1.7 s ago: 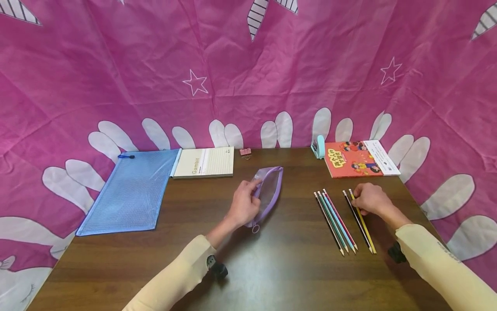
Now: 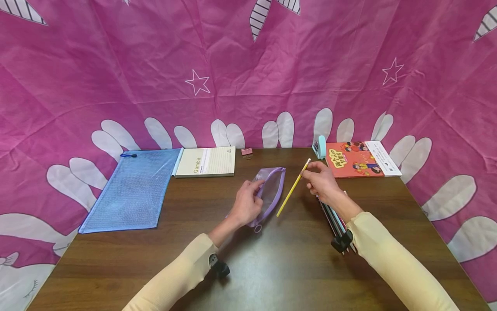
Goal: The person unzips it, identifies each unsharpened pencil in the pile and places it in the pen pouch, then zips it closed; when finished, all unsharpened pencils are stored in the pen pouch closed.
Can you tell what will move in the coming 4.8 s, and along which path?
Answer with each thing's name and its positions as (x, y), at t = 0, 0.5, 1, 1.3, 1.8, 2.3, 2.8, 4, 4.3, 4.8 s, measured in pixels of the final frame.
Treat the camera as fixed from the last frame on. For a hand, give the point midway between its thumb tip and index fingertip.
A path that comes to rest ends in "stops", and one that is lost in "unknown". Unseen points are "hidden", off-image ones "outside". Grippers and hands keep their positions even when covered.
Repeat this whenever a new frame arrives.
yellow unsharpened pencil: (294, 187) (281, 186) (275, 188) (272, 189) (270, 191) (266, 192) hidden hidden hidden hidden
left hand: (258, 191) (258, 191) (259, 190) (259, 189) (260, 190) (259, 189) (260, 190) (236, 210) (242, 209) (242, 202)
right hand: (302, 170) (291, 171) (280, 176) (277, 178) (276, 180) (276, 181) (294, 175) (299, 179) (301, 181) (265, 196)

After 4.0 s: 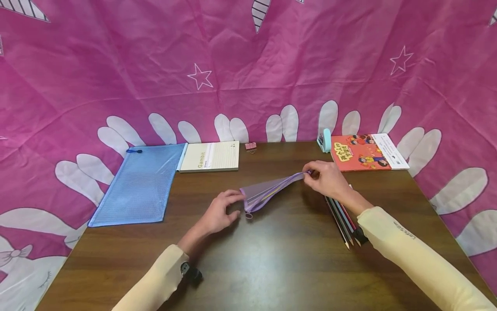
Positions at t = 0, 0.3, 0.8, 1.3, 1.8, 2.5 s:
purple mesh pen pouch: (270, 190) (273, 190) (276, 188) (282, 181) (282, 177) (271, 184)
left hand: (240, 205) (246, 203) (246, 197) (246, 195) (248, 192) (244, 195)
right hand: (303, 174) (305, 176) (269, 191) (240, 198) (248, 191) (274, 181)

